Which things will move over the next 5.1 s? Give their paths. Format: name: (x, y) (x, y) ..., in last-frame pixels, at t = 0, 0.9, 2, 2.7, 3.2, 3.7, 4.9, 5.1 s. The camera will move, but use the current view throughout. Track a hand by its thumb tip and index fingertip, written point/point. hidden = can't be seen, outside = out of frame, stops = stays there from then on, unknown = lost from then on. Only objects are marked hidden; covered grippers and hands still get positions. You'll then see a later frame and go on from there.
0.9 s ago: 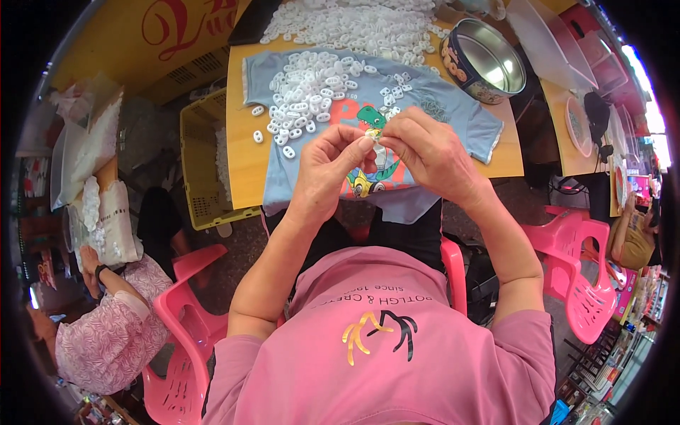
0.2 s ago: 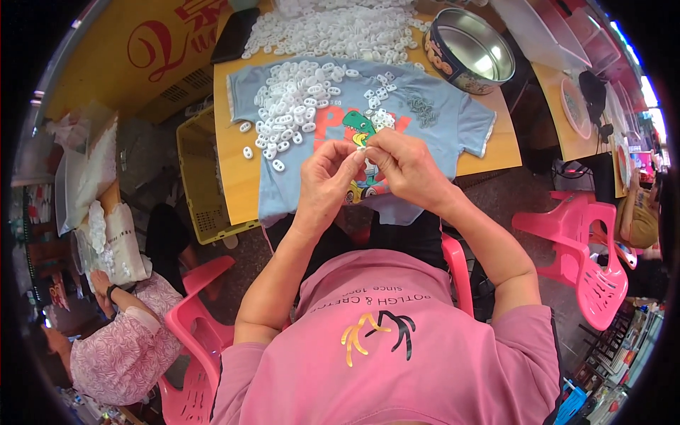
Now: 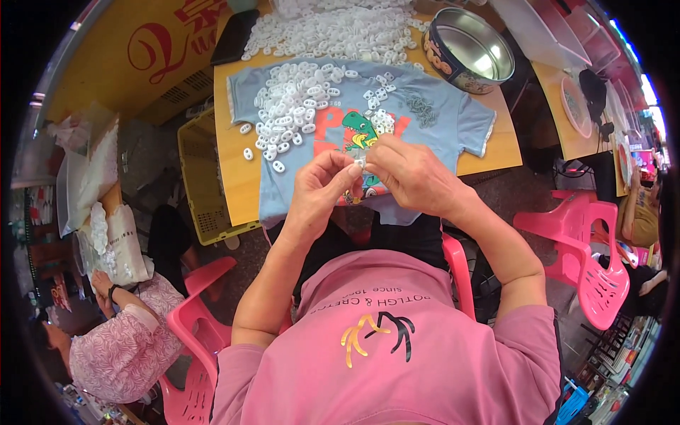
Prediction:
small white plastic insert piece: (359, 161) (308, 167) hidden (327, 152) (336, 148) (346, 147) (341, 159) hidden
white oval plastic shell with two holes: hidden hidden (309, 127) (336, 127) (356, 140) (359, 137) (344, 154) (333, 168)
left hand: (357, 166)/(357, 168) (306, 172)/(309, 172) unknown
right hand: (374, 166)/(378, 161) (391, 108)/(394, 102) (314, 133)/(313, 123) (347, 125)/(342, 121) (367, 144)/(363, 136) (374, 136)/(368, 130) (356, 153)/(350, 130) (347, 167)/(343, 132)

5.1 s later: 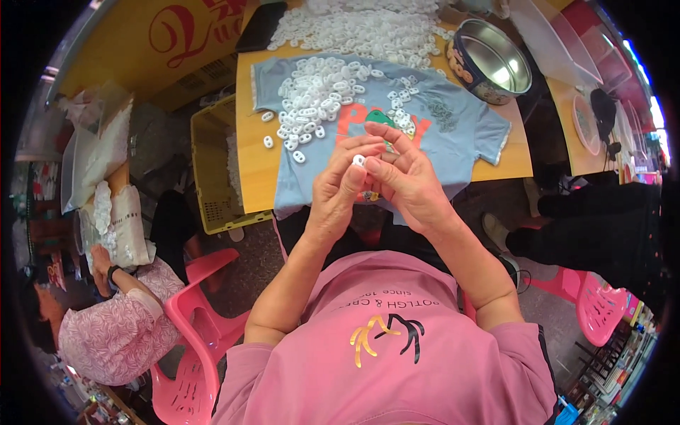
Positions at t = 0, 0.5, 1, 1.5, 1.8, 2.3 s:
white oval plastic shell with two holes: (358, 160) (352, 171) (200, 156) hidden hidden hidden
left hand: (361, 167)/(376, 146) (356, 181)/(378, 168) (210, 153)/(194, 143) (313, 153)/(304, 127) (358, 158)/(359, 138) (392, 197)/(401, 185)
right hand: (373, 160)/(369, 127) (366, 173)/(361, 132) (428, 121)/(426, 109) (409, 140)/(409, 131) (408, 136)/(406, 129) (412, 136)/(415, 129)

